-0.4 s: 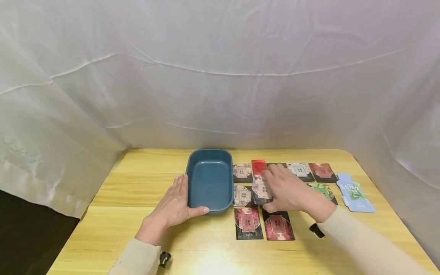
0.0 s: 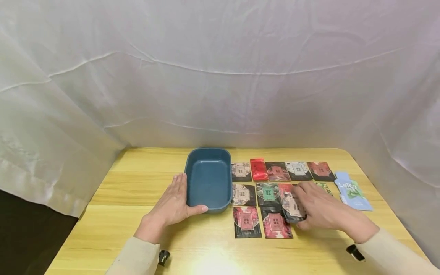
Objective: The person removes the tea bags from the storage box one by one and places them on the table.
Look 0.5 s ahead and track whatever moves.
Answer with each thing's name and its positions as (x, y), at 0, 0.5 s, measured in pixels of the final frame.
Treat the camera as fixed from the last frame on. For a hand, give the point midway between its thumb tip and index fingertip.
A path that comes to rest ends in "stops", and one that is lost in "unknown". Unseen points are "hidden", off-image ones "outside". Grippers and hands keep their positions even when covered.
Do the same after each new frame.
beige and black tea bag: (293, 207) (298, 218)
right hand: (294, 208) (300, 219)

